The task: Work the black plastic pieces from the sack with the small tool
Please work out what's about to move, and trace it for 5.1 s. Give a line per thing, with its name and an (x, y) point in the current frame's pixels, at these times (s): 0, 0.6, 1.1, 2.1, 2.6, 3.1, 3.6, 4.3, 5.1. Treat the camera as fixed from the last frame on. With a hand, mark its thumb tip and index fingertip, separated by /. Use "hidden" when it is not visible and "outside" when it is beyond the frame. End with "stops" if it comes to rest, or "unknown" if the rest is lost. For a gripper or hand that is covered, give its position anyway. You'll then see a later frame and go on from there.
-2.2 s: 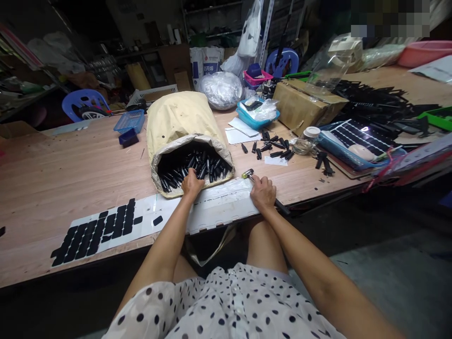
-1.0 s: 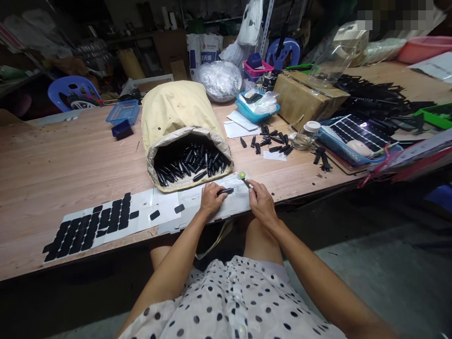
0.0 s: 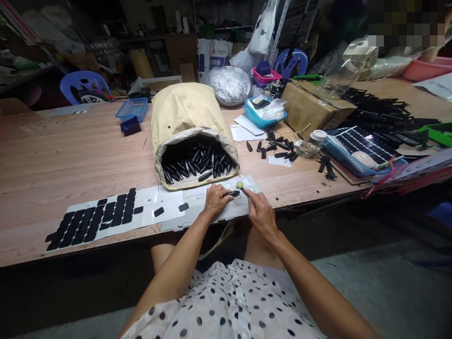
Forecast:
small yellow-faced mallet: (244, 190) (252, 180) (256, 179) (256, 178) (254, 177) (257, 177) (242, 191) (260, 178) (259, 177)
black plastic piece: hidden hidden hidden (203, 179) (225, 187) (233, 192) (232, 191) (234, 192) hidden
left hand: (231, 196)/(233, 193) (232, 197)/(233, 194) (230, 205)/(233, 203) (205, 188)/(206, 187) (220, 189)/(221, 187) (228, 194)/(230, 190) (229, 194)/(231, 191) (230, 195)/(231, 192) (204, 240)/(208, 233)
right hand: (250, 199)/(242, 189) (258, 190)/(250, 182) (260, 185)/(257, 178) (260, 185)/(258, 178) (257, 185)/(256, 177) (260, 185)/(255, 177) (249, 198)/(241, 189) (264, 183)/(260, 177) (263, 184)/(261, 177)

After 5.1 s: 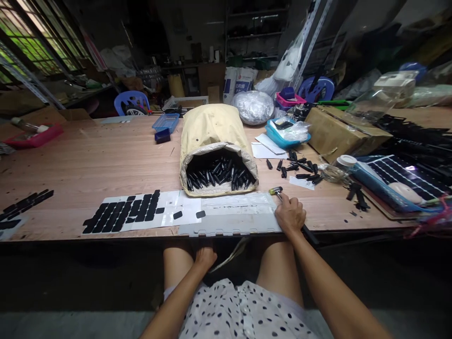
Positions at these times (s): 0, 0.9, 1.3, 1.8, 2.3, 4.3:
small yellow-faced mallet: (278, 195) (276, 194) (275, 194) (275, 194) (261, 206) (281, 194)
left hand: (214, 251)/(218, 245) (206, 179)/(204, 182) (206, 181)/(204, 180) (242, 208)/(245, 205) (244, 208)/(247, 205) unknown
right hand: (282, 203)/(280, 195) (279, 203)/(278, 195) (278, 202)/(278, 195) (277, 202)/(277, 193) (266, 212)/(261, 204) (282, 200)/(283, 194)

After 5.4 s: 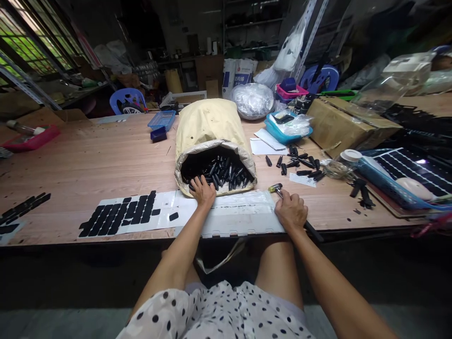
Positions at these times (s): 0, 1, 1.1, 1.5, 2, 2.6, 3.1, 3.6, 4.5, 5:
small yellow-faced mallet: (278, 192) (278, 192) (278, 192) (277, 192) (283, 192) (260, 208) (260, 208) (286, 195) stops
black plastic piece: hidden hidden hidden (216, 190) (246, 207) (248, 206) (248, 208) (250, 207) hidden hidden
left hand: (210, 184)/(203, 176) (195, 188)/(190, 184) (194, 186)/(189, 181) (217, 193)/(215, 185) (244, 209)/(246, 205) (246, 209)/(248, 206) (248, 210)/(250, 207) (249, 209)/(249, 206) (220, 252)/(223, 248) (199, 188)/(196, 190)
right hand: (281, 199)/(281, 192) (280, 198)/(280, 192) (280, 198)/(280, 192) (279, 199)/(279, 191) (285, 199)/(281, 191) (266, 216)/(260, 205) (265, 216)/(258, 205) (289, 203)/(286, 196) stops

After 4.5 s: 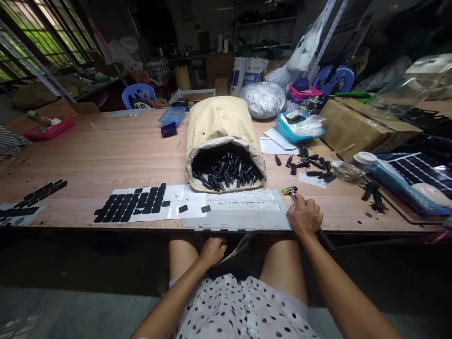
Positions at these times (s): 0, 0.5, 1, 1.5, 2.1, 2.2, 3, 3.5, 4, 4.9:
small yellow-faced mallet: (292, 195) (291, 196) (288, 194) (287, 195) (268, 207) (267, 207) (290, 196) stops
black plastic piece: hidden hidden (216, 184) (249, 203) (253, 203) (253, 203) (254, 204) (232, 244) hidden hidden
left hand: (224, 247)/(227, 244) (206, 183)/(203, 185) (220, 186)/(219, 185) (249, 206)/(250, 202) (254, 205)/(255, 202) (254, 205)/(255, 202) (255, 206)/(255, 203) (233, 245)/(234, 244) (219, 242)/(221, 240) (222, 190)/(226, 187)
right hand: (294, 203)/(293, 196) (293, 203)/(292, 196) (289, 202)/(290, 194) (292, 203)/(288, 195) (274, 216)/(264, 205) (274, 216)/(264, 205) (294, 202)/(290, 195) (291, 202)/(291, 195) stops

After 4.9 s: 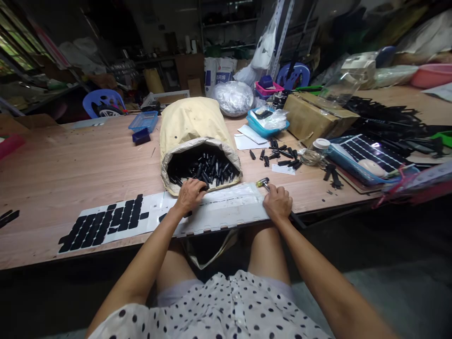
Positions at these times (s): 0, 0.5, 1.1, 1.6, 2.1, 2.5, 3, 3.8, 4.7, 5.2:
small yellow-faced mallet: (266, 186) (265, 186) (251, 197) (242, 202) (268, 184) (269, 186) (269, 186) (268, 186) (265, 188) (249, 199)
black plastic piece: (203, 187) (233, 200) (235, 200) (234, 199) (236, 199) (225, 243) hidden hidden hidden hidden
left hand: (204, 192)/(208, 188) (234, 203)/(235, 198) (234, 202)/(235, 200) (235, 202)/(237, 200) (237, 201)/(237, 200) (222, 246)/(224, 243) (218, 242)/(220, 244) (191, 184)/(187, 183) (235, 201)/(236, 198) (236, 201)/(237, 199)
right hand: (268, 194)/(268, 187) (267, 193)/(267, 186) (256, 204)/(247, 196) (249, 207)/(241, 199) (273, 192)/(269, 186) (272, 192)/(271, 186) (273, 192)/(272, 186) (271, 192)/(270, 186) (268, 195)/(263, 188) (255, 205)/(246, 198)

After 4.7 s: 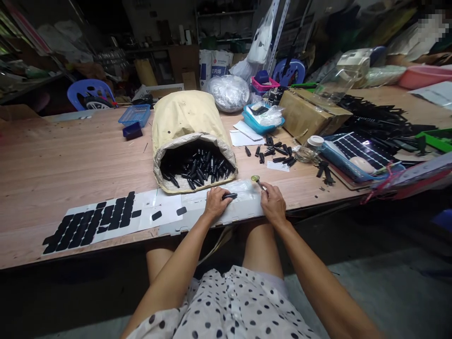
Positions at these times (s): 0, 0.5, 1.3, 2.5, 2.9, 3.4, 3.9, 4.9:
small yellow-faced mallet: (260, 185) (244, 195) (261, 184) (260, 184) (259, 182) (258, 182) (246, 194) (261, 182)
black plastic piece: hidden hidden hidden hidden (188, 182) (230, 195) (231, 195) (234, 196)
left hand: (229, 198)/(231, 195) (231, 198)/(232, 195) (231, 197)/(232, 195) (178, 180)/(177, 178) (193, 185)/(192, 180) (227, 199)/(230, 196) (228, 198)/(231, 197) (232, 197)/(233, 196)
right hand: (263, 191)/(257, 184) (249, 202)/(241, 194) (265, 189)/(261, 183) (264, 190)/(262, 183) (263, 190)/(262, 183) (262, 189)/(260, 182) (250, 202)/(242, 194) (265, 188)/(262, 183)

